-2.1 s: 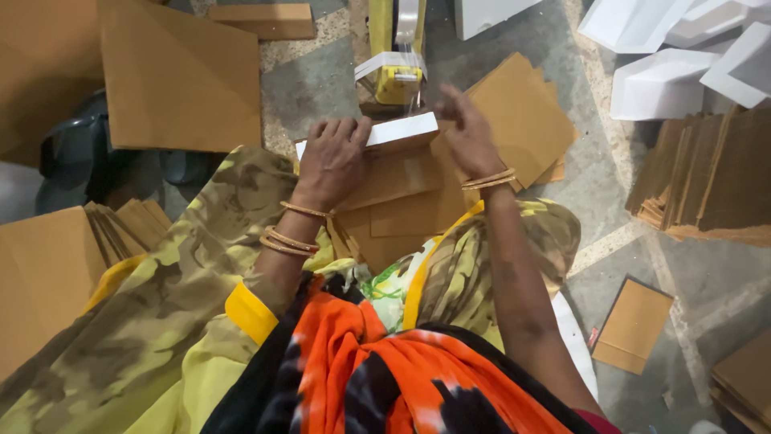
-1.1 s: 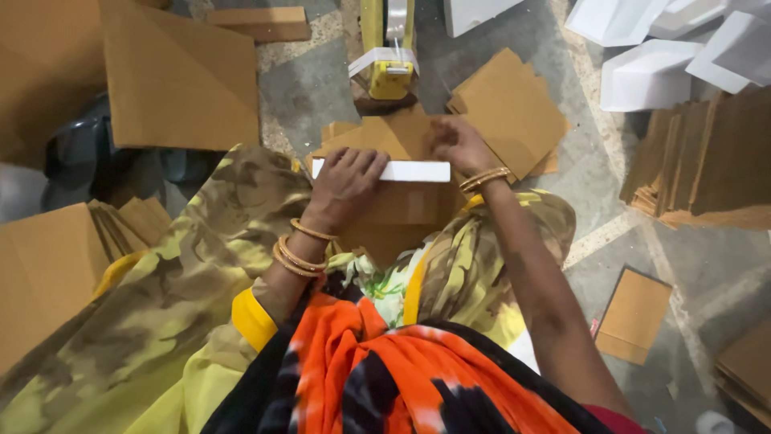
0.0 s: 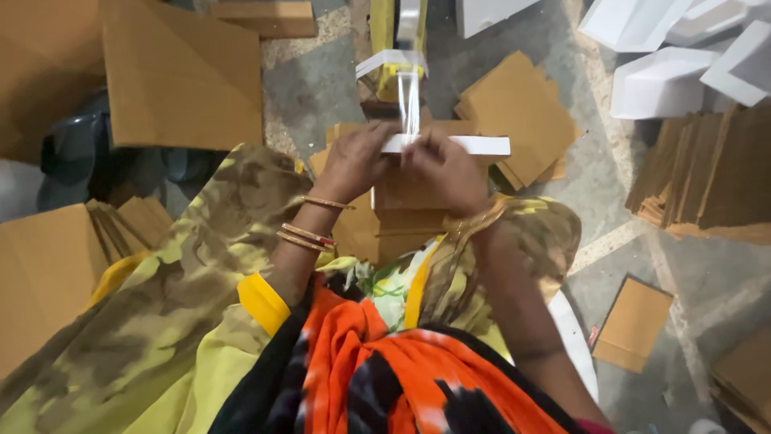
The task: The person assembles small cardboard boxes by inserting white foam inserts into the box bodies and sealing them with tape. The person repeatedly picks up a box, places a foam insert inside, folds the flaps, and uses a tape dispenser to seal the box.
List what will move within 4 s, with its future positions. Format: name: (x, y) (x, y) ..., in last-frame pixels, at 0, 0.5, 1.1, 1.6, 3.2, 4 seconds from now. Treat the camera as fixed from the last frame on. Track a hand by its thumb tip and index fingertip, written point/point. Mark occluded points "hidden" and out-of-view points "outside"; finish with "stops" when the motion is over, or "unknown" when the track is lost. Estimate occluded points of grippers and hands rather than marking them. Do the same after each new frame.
white foam corner piece clad in cardboard: (441, 164) (440, 157) (438, 165) (439, 180) hidden hidden
larger brown cardboard sheet: (410, 225) (410, 225) (410, 225) (410, 225) (410, 225) (434, 181)
left hand: (395, 156)/(400, 128) (402, 154)/(391, 127) (399, 168)/(392, 131) (399, 179)/(399, 148) (79, 139)/(84, 108) (420, 177)/(421, 129)
right hand: (413, 155)/(410, 153) (398, 172)/(394, 173) (404, 105)/(419, 55) (401, 129)/(403, 81) (500, 45)/(500, 37) outside

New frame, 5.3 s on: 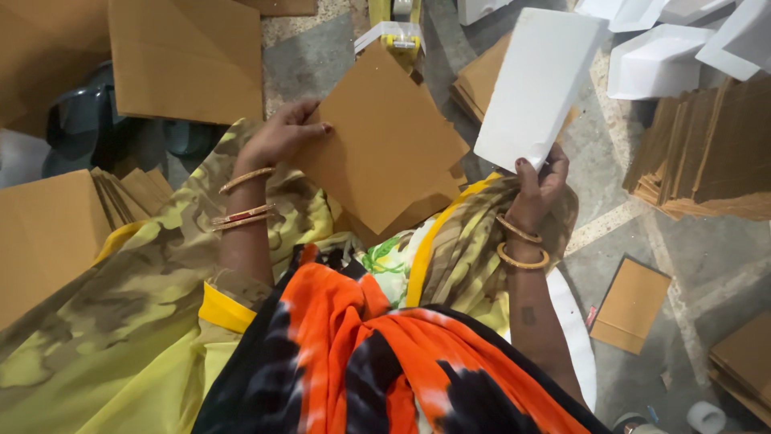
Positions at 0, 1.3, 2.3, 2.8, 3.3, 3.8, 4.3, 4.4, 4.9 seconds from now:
white L-shaped foam insert: (537, 90) (392, 137) (397, 158) (405, 148) (405, 150) (412, 158) stops
larger brown cardboard sheet: (379, 139) (362, 204) hidden hidden hidden hidden hidden hidden hidden
smaller creased brown cardboard sheet: (484, 75) (484, 75) (484, 75) (484, 75) (484, 75) (484, 75) (598, 39) (601, 31) (581, 35)
left hand: (328, 128)/(334, 111) (342, 112)/(335, 96) (381, 155)/(378, 131) (402, 141)/(391, 100) (386, 145)/(372, 121) (395, 157)/(382, 137) stops
right hand: (524, 162)/(547, 139) (440, 205)/(428, 182) (442, 159)/(470, 114) (446, 118)/(433, 104) (441, 118)/(438, 82) (494, 133)/(541, 64) (503, 128)/(528, 73) (507, 125)/(526, 73) (527, 94)/(526, 73)

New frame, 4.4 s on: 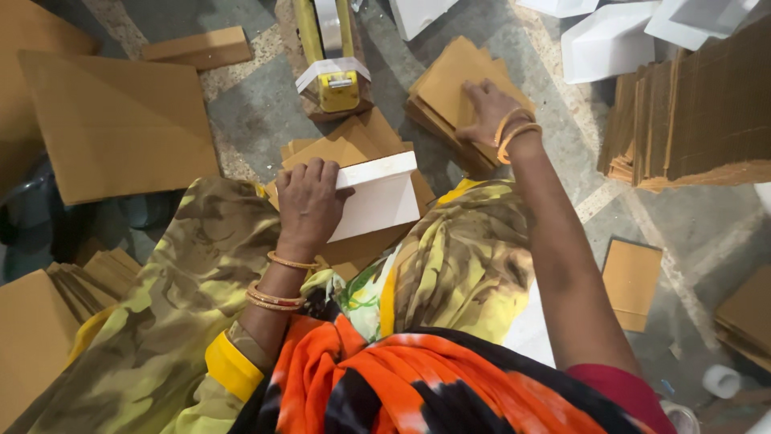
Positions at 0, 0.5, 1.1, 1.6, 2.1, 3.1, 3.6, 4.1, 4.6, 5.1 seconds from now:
white L-shaped foam insert: (366, 190) (367, 188) (302, 224) (350, 153) (352, 156) (339, 152) (336, 151) (333, 145) (333, 147) (326, 146)
smaller creased brown cardboard sheet: (467, 94) (467, 91) (358, 191) (353, 197) (362, 192) (348, 194) (350, 188) (348, 184) (346, 185) (337, 190)
left hand: (351, 193)/(335, 175) (352, 191)/(336, 171) (338, 164)/(332, 149) (326, 170)/(329, 145) (330, 179)/(325, 154) (297, 183)/(282, 160) (319, 167)/(316, 153) (315, 164)/(314, 150) (315, 163)/(315, 146) (326, 163)/(309, 145)
right hand: (461, 135)/(469, 82) (474, 102)/(469, 82) (377, 228)/(354, 209) (346, 240)/(340, 188) (420, 139)/(411, 107) (377, 162)/(388, 127) (367, 159)/(376, 130) (373, 166)/(378, 132) (359, 60)/(358, 71) (370, 174)/(365, 169)

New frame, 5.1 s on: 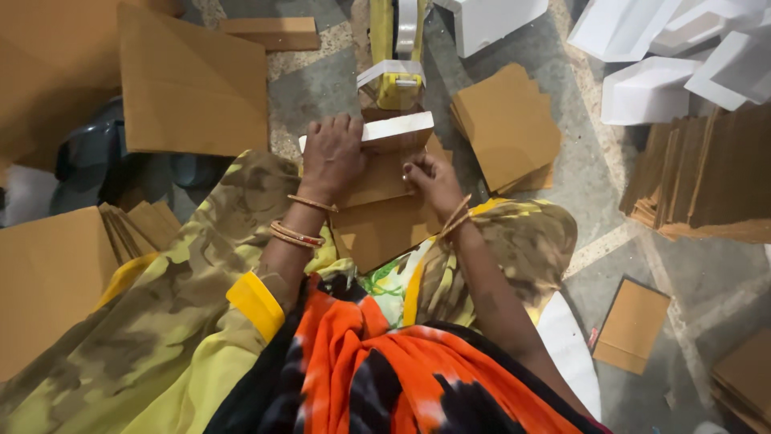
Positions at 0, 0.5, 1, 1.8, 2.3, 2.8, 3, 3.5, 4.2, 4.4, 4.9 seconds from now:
white L-shaped foam insert: (375, 130) (378, 128) (378, 127) (378, 127) (379, 136) (389, 167) (386, 164) (423, 153) (436, 140) (438, 142) (442, 143)
smaller creased brown cardboard sheet: (376, 175) (383, 172) (384, 171) (386, 170) (386, 177) (395, 199) (393, 198) (414, 188) (444, 177) stops
left hand: (371, 147)/(358, 126) (368, 150)/(359, 127) (371, 148)/(359, 125) (365, 151)/(361, 126) (366, 153)/(366, 132) (375, 176)/(375, 155) (375, 175)/(373, 156) (370, 159)/(374, 135) (381, 151)/(384, 127) (387, 158)/(388, 132) (403, 164)/(391, 141)
right hand: (409, 165)/(405, 160) (415, 146)/(431, 145) (416, 149)/(428, 106) (431, 109)/(438, 65) (411, 111)/(424, 62) (425, 151)/(418, 121) (429, 137)/(425, 115) (468, 170)/(460, 139) (396, 169)/(393, 164) (397, 172)/(393, 169) (405, 179)/(411, 172)

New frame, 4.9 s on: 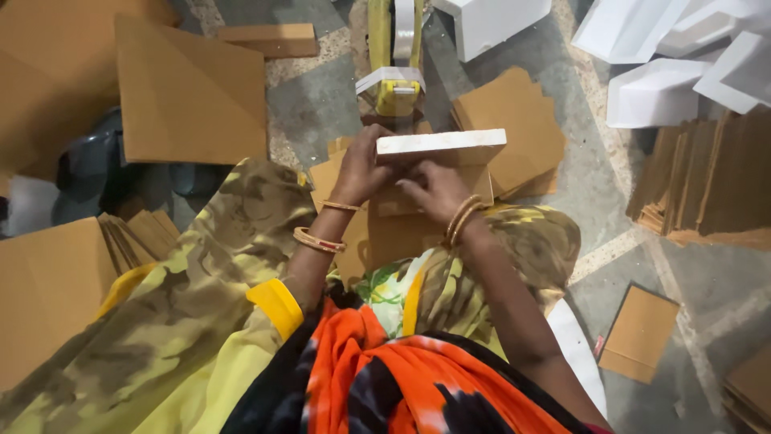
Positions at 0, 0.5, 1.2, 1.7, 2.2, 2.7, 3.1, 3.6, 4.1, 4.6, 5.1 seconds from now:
white L-shaped foam insert: (441, 142) (435, 138) (434, 155) (432, 161) (424, 93) (367, 150) (367, 154) (364, 142) (365, 140) (362, 142) (369, 158)
smaller creased brown cardboard sheet: (443, 181) (429, 184) (426, 193) (422, 197) (427, 140) (391, 184) (395, 187) (382, 183) (386, 183) (388, 183) (391, 194)
left hand: (401, 163)/(390, 140) (395, 164)/(389, 129) (399, 177)/(394, 142) (399, 179)/(392, 152) (404, 154)/(378, 101) (379, 152)/(386, 123) (389, 159)/(389, 126) (383, 151)/(382, 124) (381, 149)/(386, 122) (384, 151)/(387, 120) (387, 166)/(397, 142)
right hand: (404, 179)/(410, 171) (406, 108)/(421, 59) (402, 137)/(401, 108) (396, 124)/(412, 89) (459, 140)/(471, 117) (445, 173)/(464, 148) (425, 61)/(418, 64) (411, 168)/(409, 164) (421, 157)/(432, 152) (417, 109)/(424, 71) (416, 141)/(428, 92)

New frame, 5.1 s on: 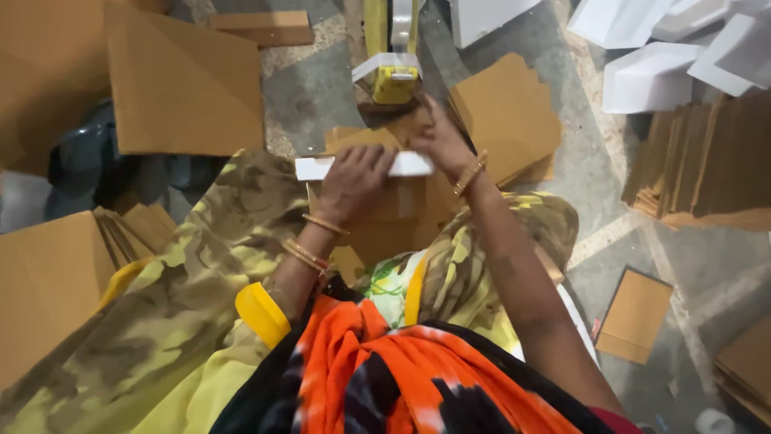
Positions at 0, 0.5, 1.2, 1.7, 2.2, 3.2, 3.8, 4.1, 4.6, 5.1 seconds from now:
white L-shaped foam insert: (365, 165) (377, 178) (419, 161) (432, 146) (434, 138) (434, 147) (432, 166) (435, 168) (402, 138) hidden
smaller creased brown cardboard sheet: (388, 200) (393, 216) (413, 198) (428, 186) (447, 178) (424, 189) (421, 202) (424, 205) (401, 180) hidden
left hand: (383, 173)/(392, 149) (393, 185)/(403, 165) (366, 177)/(370, 148) (382, 162)/(384, 133) (400, 162)/(389, 134) (394, 173)/(387, 134) (397, 191)/(396, 155) (404, 195)/(401, 156) (347, 166)/(334, 136) (355, 162)/(339, 129)
right hand: (412, 147)/(424, 99) (429, 162)/(431, 136) (458, 108)/(444, 95) (402, 169)/(398, 167) (398, 176)/(393, 175) (399, 125)/(414, 66) (398, 145)/(390, 120) (397, 146)/(392, 131) (521, 96)/(523, 83) (477, 47)/(490, 44)

